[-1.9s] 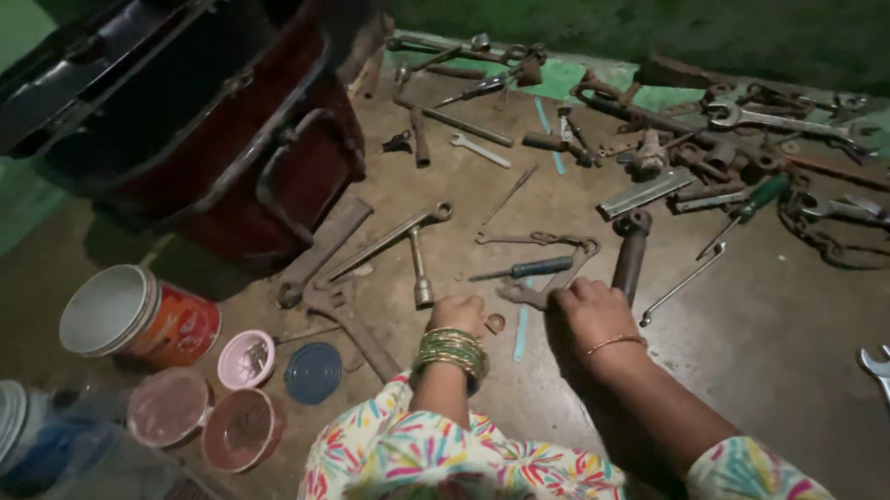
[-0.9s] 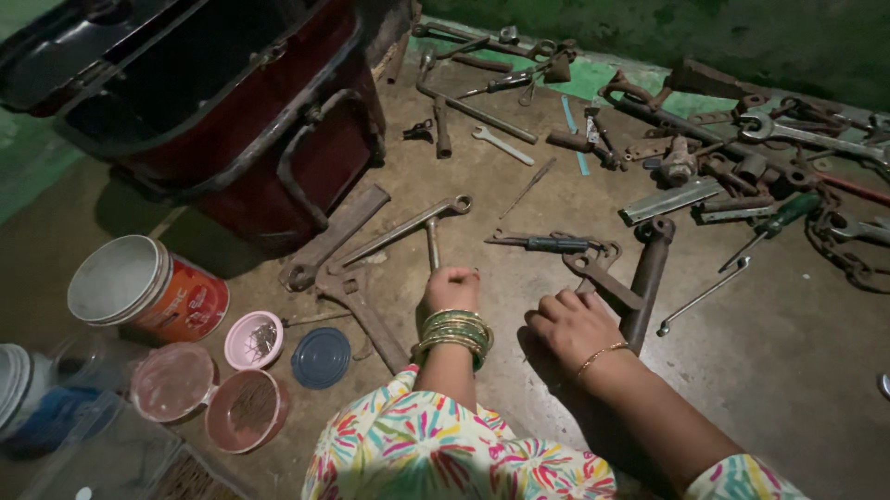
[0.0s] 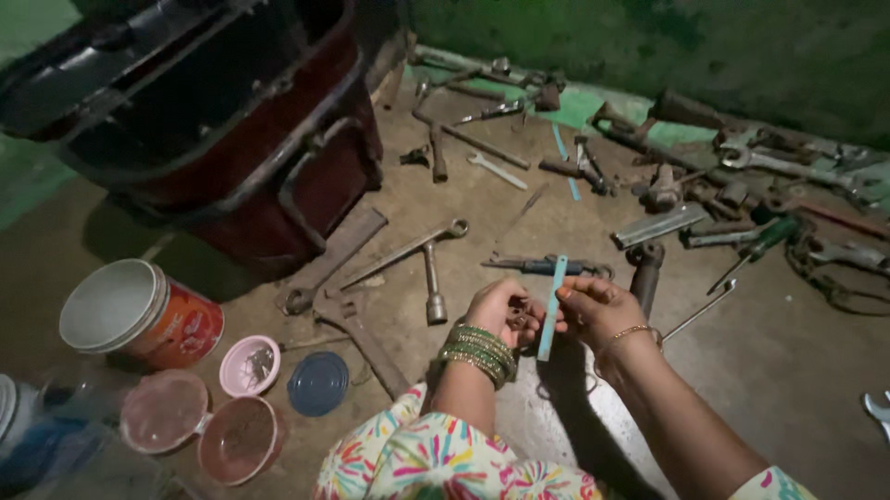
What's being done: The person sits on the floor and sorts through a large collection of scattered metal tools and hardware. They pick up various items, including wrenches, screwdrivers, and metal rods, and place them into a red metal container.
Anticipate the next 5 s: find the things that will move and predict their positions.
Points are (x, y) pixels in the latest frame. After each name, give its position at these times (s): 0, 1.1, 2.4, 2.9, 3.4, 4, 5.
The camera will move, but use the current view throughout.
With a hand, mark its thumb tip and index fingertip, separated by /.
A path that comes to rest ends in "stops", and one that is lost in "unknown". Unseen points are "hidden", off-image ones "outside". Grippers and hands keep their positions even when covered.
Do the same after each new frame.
left hand: (520, 286)/(532, 297) (112, 106)/(155, 101) (304, 174)/(263, 143) (241, 169)/(227, 156) (424, 221)/(425, 198) (434, 180)/(434, 168) (275, 111)/(252, 89)
right hand: (565, 291)/(562, 286) (248, 141)/(259, 101) (461, 243)/(462, 237) (260, 139)/(227, 104) (500, 264)/(505, 219) (501, 258)/(494, 200) (338, 185)/(302, 112)

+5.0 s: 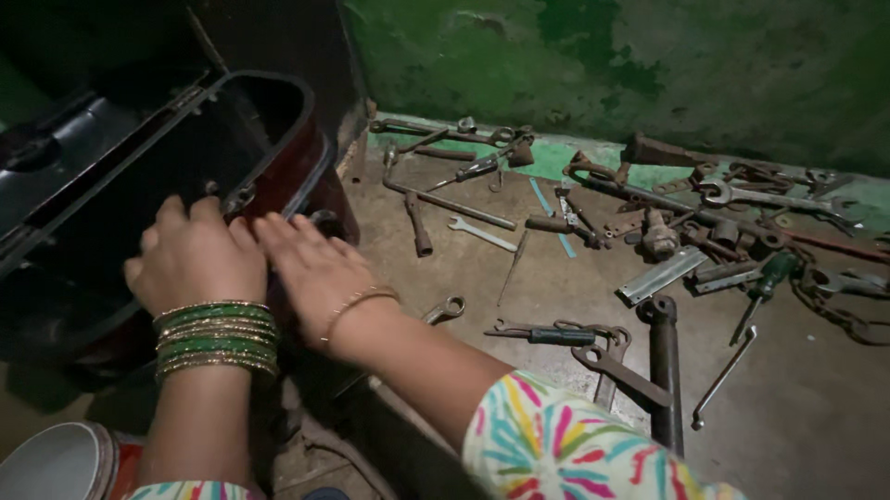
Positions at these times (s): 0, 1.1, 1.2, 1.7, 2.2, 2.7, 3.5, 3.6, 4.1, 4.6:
small silver bracket: (566, 207) (571, 217) (570, 231) (524, 308) (511, 316) (500, 315) (482, 300) (481, 296) (529, 342) (351, 294)
short rusty tube: (547, 224) (547, 224) (547, 224) (547, 224) (536, 236) (507, 293) (492, 315) hidden hidden hidden
rusty bolt: hidden hidden hidden (537, 341) (535, 362) (535, 362) (535, 362) (535, 362) hidden hidden
thin bolt with nut: hidden hidden hidden hidden (542, 310) (542, 310) (542, 310) (542, 314) (532, 297) (402, 243)
left hand: (237, 225)/(208, 205) (505, 286)/(518, 282) (507, 286)/(518, 283) (510, 301)/(514, 292) (499, 299)/(499, 291) (489, 295)/(496, 287) (485, 293)/(484, 292) (499, 298)/(491, 295) (530, 356)/(510, 341) (377, 285)/(361, 283)
right hand: (315, 296)/(267, 224) (584, 257)/(579, 234) (581, 270)/(581, 252) (544, 289)/(543, 280) (548, 248)/(553, 246) (526, 307)/(526, 304) (572, 312)/(565, 301) (577, 315)/(558, 302) (564, 314)/(561, 299) (435, 258)/(435, 243)

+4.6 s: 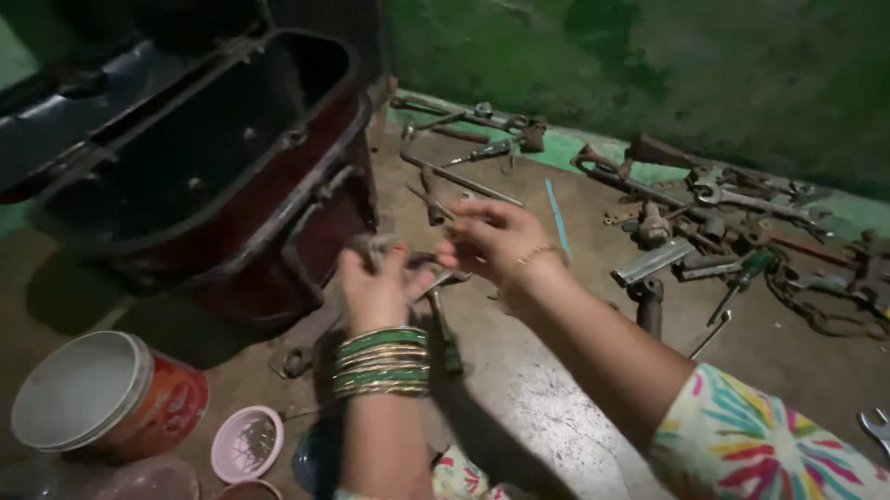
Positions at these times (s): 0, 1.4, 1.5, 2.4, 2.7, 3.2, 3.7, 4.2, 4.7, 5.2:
dark red metal container with lid: (222, 174) (222, 174) (222, 174) (222, 174) (222, 174) (222, 174) (222, 174) (222, 174) (226, 178) (262, 185)
rusty chain with hook: (814, 308) (814, 308) (814, 308) (829, 328) (779, 345) (760, 380) (717, 344) (605, 348) (526, 347) (429, 239)
left hand: (403, 244)/(386, 241) (649, 304)/(658, 299) (694, 313)/(701, 313) (822, 332)/(837, 313) (801, 371)/(808, 368) (832, 392)/(840, 380) (727, 330)/(725, 318) (362, 166)/(347, 125) (274, 191)/(233, 199) (272, 221)/(220, 226)
right hand: (460, 223)/(460, 210) (791, 352)/(762, 341) (837, 376)/(810, 360) outside/(879, 362) (883, 376)/(856, 360) (789, 425)/(766, 360) (776, 383)/(766, 347) (655, 376)/(646, 340) (553, 377)/(546, 340) (455, 266)/(450, 233)

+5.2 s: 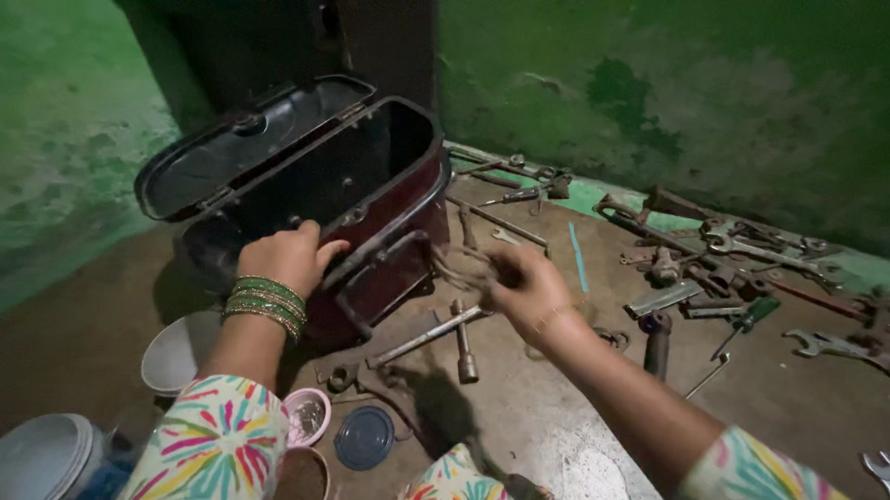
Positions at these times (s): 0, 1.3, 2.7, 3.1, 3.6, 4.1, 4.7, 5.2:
dark red metal container with lid: (327, 215) (318, 217) (292, 232) stops
chunky metal valve fitting: (665, 267) (665, 267) (665, 267) (665, 267) (665, 267) (666, 255) (607, 269) (405, 142)
left hand: (347, 244)/(306, 246) (363, 252)/(343, 209) (500, 303)/(493, 293) (536, 308)/(529, 287) (517, 299)/(514, 279) (564, 313)/(567, 293) (559, 306)/(565, 286) (396, 234)/(354, 190)
right hand: (489, 290)/(485, 263) (504, 306)/(461, 281) (544, 372)/(511, 332) (590, 315)/(580, 293) (534, 303)/(537, 286) (628, 292)/(630, 261) (602, 287)/(612, 265) (401, 169)/(396, 133)

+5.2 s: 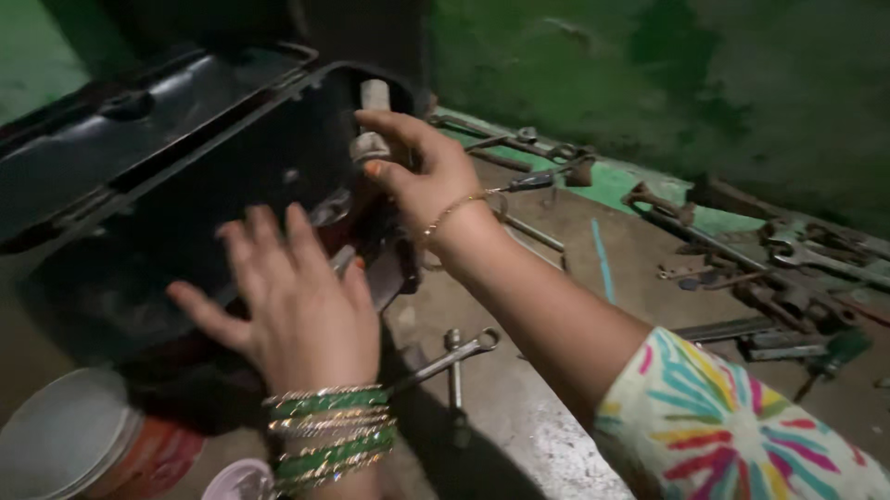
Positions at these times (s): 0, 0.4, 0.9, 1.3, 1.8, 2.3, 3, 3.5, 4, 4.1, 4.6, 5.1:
rusty metal hinge: (772, 335) (772, 335) (772, 335) (771, 326) (758, 352) (744, 379) stops
small rusty metal piece: hidden hidden hidden hidden (690, 331) (631, 325) (358, 136) hidden hidden hidden hidden hidden
rusty socket: hidden hidden hidden hidden hidden hidden hidden hidden (840, 309) (804, 319) (603, 376) (608, 369)
left hand: (358, 264)/(292, 203) (368, 269)/(295, 212) (530, 328)/(522, 289) (611, 393)/(627, 360) (647, 361)/(649, 338) (624, 348)/(617, 318) (389, 264)/(332, 199) (491, 260)/(455, 194) (687, 383)/(668, 347) (673, 374)/(655, 349) (604, 345)/(612, 351) (602, 342)/(612, 340)
right hand: (368, 167)/(360, 113) (381, 165)/(356, 133) (543, 306)/(541, 263) (754, 313)/(760, 274) (696, 335)/(709, 342) (652, 337)/(641, 327) (376, 133)/(407, 89) (703, 331)/(697, 315) (836, 325)/(836, 297) (817, 331)/(818, 306) (723, 311)/(730, 282) (757, 326)/(753, 310)

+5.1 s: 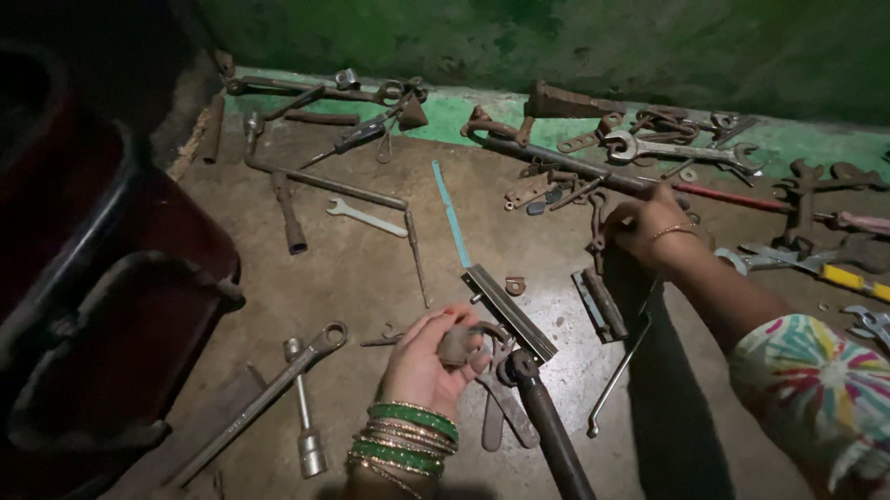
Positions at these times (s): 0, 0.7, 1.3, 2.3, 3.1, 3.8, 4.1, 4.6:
silver metal channel: (509, 312) (509, 312) (509, 312) (509, 312) (509, 312) (524, 304) (645, 303) (694, 281)
rusty socket: (456, 346) outside outside hidden hidden hidden hidden hidden
left hand: (444, 317)/(457, 310) outside outside outside (535, 399)/(532, 367) (525, 311)/(499, 283) (582, 290)/(580, 274) (526, 282)/(522, 272)
right hand: (613, 237)/(607, 220) (154, 206)/(159, 192) outside (201, 355)/(154, 310) (695, 352)/(669, 332) (645, 365)/(631, 342) (651, 356)/(646, 321) (691, 321)/(685, 317)

